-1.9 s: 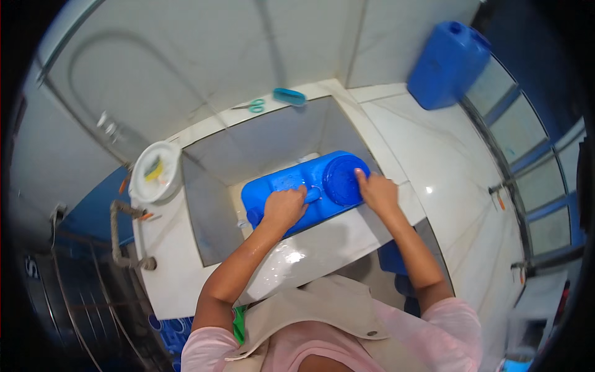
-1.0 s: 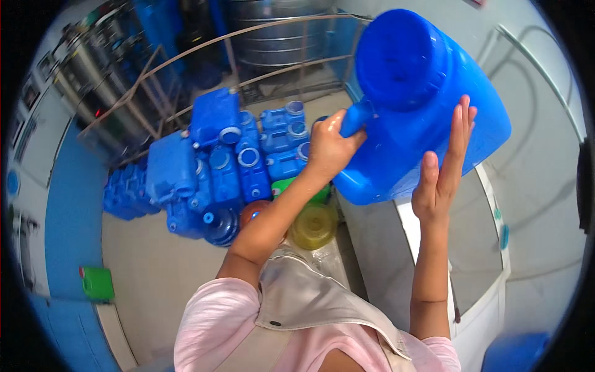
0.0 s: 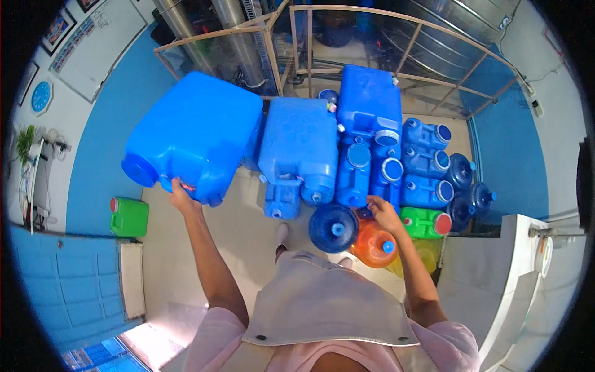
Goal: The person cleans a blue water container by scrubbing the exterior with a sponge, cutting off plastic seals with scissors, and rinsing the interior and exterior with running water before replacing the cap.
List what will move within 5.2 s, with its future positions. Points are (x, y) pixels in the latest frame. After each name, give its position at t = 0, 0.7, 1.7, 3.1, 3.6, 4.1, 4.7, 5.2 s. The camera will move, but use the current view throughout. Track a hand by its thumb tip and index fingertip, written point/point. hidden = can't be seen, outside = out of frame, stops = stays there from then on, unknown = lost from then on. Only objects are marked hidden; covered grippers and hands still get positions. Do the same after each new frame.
bright blue water container: (197, 136) (231, 114) (292, 124) hidden hidden hidden hidden hidden
dark blue water container: (386, 181) (386, 181) (386, 181) (561, 245) (538, 334) (514, 321) (524, 311) (517, 325)
yellow and green sponge: (547, 253) (547, 253) (547, 253) (547, 253) (547, 253) (547, 253) (553, 257) (517, 342)
small blue cap: hidden hidden (403, 213) (535, 316) (520, 300) (514, 294) (515, 288) (511, 307)
small plastic cap seal: hidden hidden hidden (526, 298) (519, 296) (516, 296) (519, 289) (514, 308)
large plastic lid seal: (391, 169) (391, 169) (391, 169) hidden hidden (514, 339) (525, 324) (518, 340)
left hand: (176, 176)/(178, 180) (219, 153)/(219, 154) (397, 198)/(400, 197) unknown
right hand: (374, 205)/(370, 197) (341, 203)/(342, 201) (403, 258)/(402, 252) (489, 324)/(492, 316) outside/(494, 367) (540, 310)/(541, 306) (552, 265)/(553, 262) (514, 339)/(519, 340)

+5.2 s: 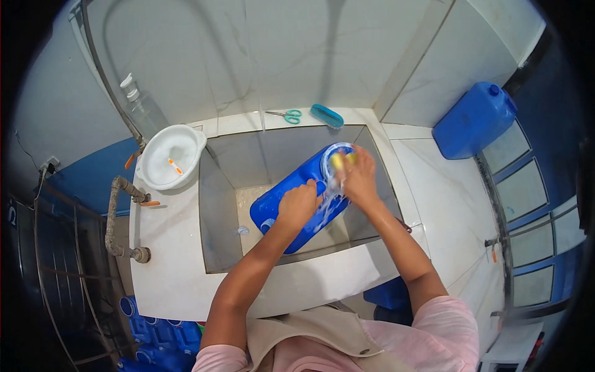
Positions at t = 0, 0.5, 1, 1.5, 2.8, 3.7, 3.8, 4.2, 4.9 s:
dark blue water container: (302, 198) (315, 208) (299, 205) (280, 198) (265, 211) (293, 204) (312, 197) (327, 182) (304, 199)
yellow and green sponge: (341, 162) (338, 161) (335, 160) (281, 237) (257, 199) (303, 158) (328, 166) (327, 162) (326, 152)
small blue cap: (268, 226) (268, 232) (257, 244) (247, 254) (237, 266) (249, 217) (251, 210) (312, 125) (302, 152)
small plastic cap seal: (268, 228) (270, 234) hidden hidden (237, 268) (250, 218) (252, 211) (314, 125) (303, 155)
large plastic lid seal: (338, 162) (360, 184) (306, 164) (247, 162) (215, 185) (307, 191) (342, 197) (331, 210) (274, 230)
left hand: (321, 197)/(309, 190) (326, 212)/(313, 205) (293, 198)/(274, 197) (250, 192)/(236, 201) (226, 208)/(223, 222) (279, 207)/(267, 210) (307, 200)/(294, 200) (324, 158)/(313, 135) (303, 183)/(294, 172)
right hand: (334, 173)/(338, 151) (320, 193)/(318, 187) (332, 165)/(331, 153) (284, 247)/(276, 235) (255, 222)/(253, 201) (306, 150)/(295, 151) (326, 167)/(320, 173) (341, 170)/(328, 174) (319, 158)/(319, 151)

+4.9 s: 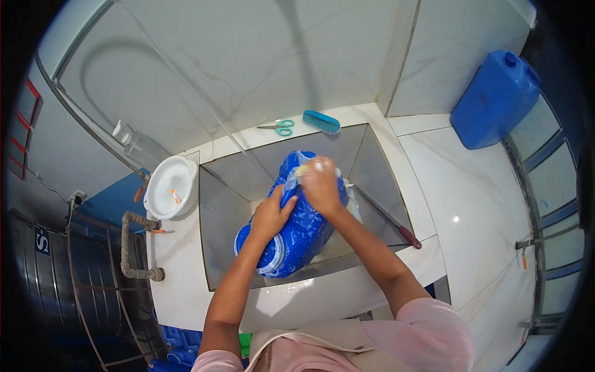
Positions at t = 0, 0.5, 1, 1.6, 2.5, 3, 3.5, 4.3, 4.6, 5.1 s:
dark blue water container: (296, 219) (284, 219) (279, 219) (273, 223) (268, 223) (280, 211) (274, 212) (277, 208) (282, 203) (284, 210)
yellow and green sponge: (305, 170) (317, 176) (327, 187) (297, 205) (178, 183) stops
small blue cap: (291, 169) (288, 189) (234, 177) (224, 187) (229, 179) hidden hidden (219, 217) (226, 172) (231, 210)
small plastic cap seal: (291, 172) (288, 193) (235, 178) (225, 187) (230, 181) hidden hidden (219, 218) (226, 173) (232, 211)
large plastic lid seal: (265, 252) (239, 248) (238, 248) (246, 256) (248, 256) (264, 231) (256, 166) (265, 163) (291, 167) (303, 177)
left hand: (292, 202)/(285, 190) (270, 225)/(261, 211) (233, 203)/(235, 206) (230, 205)/(228, 209) (241, 197)/(235, 196) (259, 171)/(253, 164) (256, 189)/(247, 198) (255, 189)/(246, 183) (267, 167)/(261, 156) (284, 195)/(278, 180)
right hand: (306, 174)/(306, 166) (315, 175)/(310, 177) (317, 192)/(325, 184) (295, 212)/(295, 206) (225, 159)/(222, 163) (241, 145)/(238, 149) (239, 137)/(236, 144) (249, 141)/(245, 149) (243, 147)/(240, 152) (245, 140)/(246, 142)

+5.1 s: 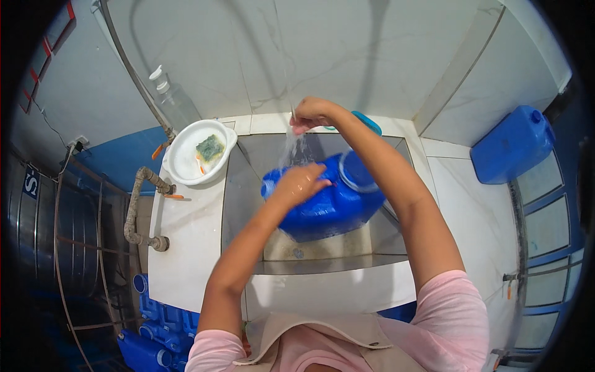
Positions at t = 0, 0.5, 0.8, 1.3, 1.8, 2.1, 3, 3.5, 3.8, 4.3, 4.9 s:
dark blue water container: (325, 200) (345, 232) (364, 238) (368, 241) (370, 242) (370, 243) (380, 257) stops
teal-handled scissors: hidden (320, 125) (306, 163) (342, 197) (344, 198) (346, 196) (326, 264) (319, 264) (319, 241) (299, 240) (312, 206)
small blue cap: (268, 189) (316, 251) (318, 249) (322, 246) (321, 246) (321, 248) (272, 234) (277, 238) (284, 239) (284, 235) (285, 230)
small plastic cap seal: (269, 190) (317, 250) (319, 248) (323, 245) (322, 245) (322, 244) (272, 232) (277, 236) (284, 237) (288, 231) (293, 223)
large plastic lid seal: (360, 172) (401, 206) (426, 228) (419, 249) stops
left hand: (327, 185)/(323, 170) (367, 256)/(371, 241) (335, 254)/(335, 242) (322, 237)/(310, 236) (325, 248)/(306, 245) (332, 245)/(319, 235) (259, 227)/(275, 223) (267, 230)/(284, 227) (277, 231)/(296, 230) (294, 242)/(297, 233) (284, 230)/(286, 221)
right hand: (297, 122)/(297, 124) (322, 132)/(325, 128) (307, 163)/(313, 163) (345, 206)/(351, 196) (347, 209)/(353, 200) (348, 207)/(355, 198) (325, 271)/(333, 279) (318, 275)/(326, 279) (317, 251)/(322, 237) (314, 244)/(314, 236) (303, 218)/(308, 207)

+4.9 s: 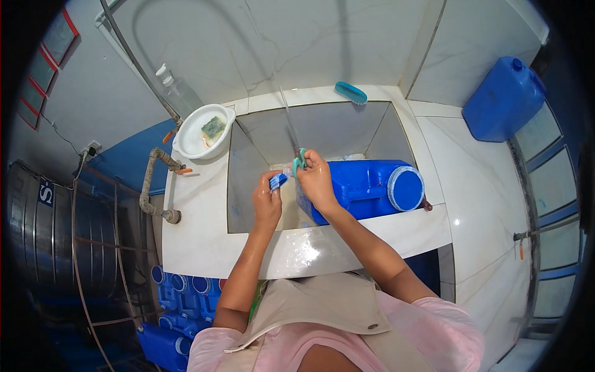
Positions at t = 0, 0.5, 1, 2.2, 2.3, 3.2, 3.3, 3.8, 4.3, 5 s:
dark blue water container: (361, 190) (361, 190) (361, 190) (296, 198) (299, 198) (302, 198) (300, 198) (299, 199) (303, 199) (297, 202)
teal-handled scissors: (298, 158) (274, 132) (317, 128) (302, 180) (303, 178) (295, 209) (302, 194) (292, 179) (289, 178) (322, 171)
small blue cap: (276, 181) (261, 161) (218, 183) (206, 202) stops
small plastic cap seal: (284, 176) (270, 153) (315, 150) hidden hidden hidden hidden hidden hidden hidden
large plastic lid seal: (404, 189) (404, 189) (404, 189) (297, 182) (298, 182) (310, 190) (307, 188) (301, 198) (290, 195) (326, 212)
left hand: (277, 184)/(277, 175) (260, 158)/(259, 156) (215, 180)/(209, 175) (288, 189)/(289, 181) (288, 188)/(289, 181) (296, 187)/(296, 179) (297, 187)/(297, 178) (302, 184)/(301, 178) (283, 178)/(285, 179) (294, 219)/(292, 222)
right hand: (291, 169)/(294, 160) (277, 141)/(284, 135) (319, 135)/(324, 131) (299, 192)/(306, 178) (299, 190)/(305, 178) (296, 204)/(294, 220) (299, 196)/(300, 210) (310, 188)/(314, 175) (311, 186)/(310, 174) (330, 183)/(336, 171)

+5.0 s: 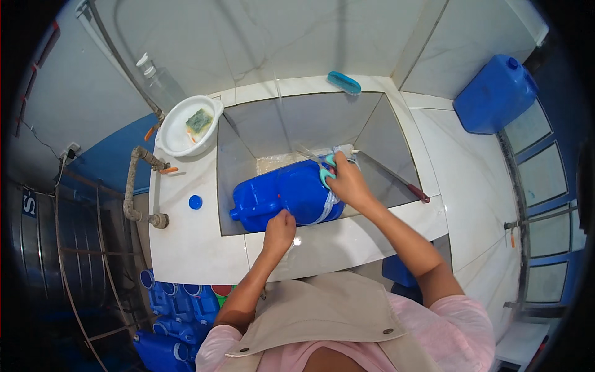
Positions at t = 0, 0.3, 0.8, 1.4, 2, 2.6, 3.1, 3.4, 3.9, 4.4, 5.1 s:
dark blue water container: (288, 195) (291, 196) (291, 196) (291, 196) (293, 201) (320, 162) (298, 166) (284, 177) (274, 188) (282, 182) (324, 165)
yellow and green sponge: (199, 122) (199, 122) (199, 122) (185, 129) (196, 117) (323, 113) (302, 158) (293, 192) (273, 194) (284, 134) hidden
teal-handled scissors: (323, 165) (346, 197) (385, 125) (199, 173) (191, 174) stops
large plastic lid seal: (325, 207) (326, 221) (322, 162) hidden hidden hidden (345, 145) (345, 145) (345, 145) (345, 145) hidden
left hand: (291, 216)/(288, 218) (298, 238)/(299, 244) (281, 119)/(281, 118) (198, 172)/(204, 171) (277, 213)/(271, 204) (325, 157)/(313, 152) (287, 154)/(274, 164) (249, 161)/(248, 180) (235, 174)/(240, 192) (240, 167)/(249, 185) (329, 122)/(313, 107)
right hand: (329, 177)/(335, 165) (352, 207)/(359, 197) (381, 139)/(389, 134) (193, 139)/(195, 134) (209, 120)/(205, 105) (326, 127)/(325, 119) (305, 167)/(305, 152) (293, 203)/(286, 192) (281, 191)/(276, 185) (280, 152)/(284, 133) (339, 143)/(329, 146)

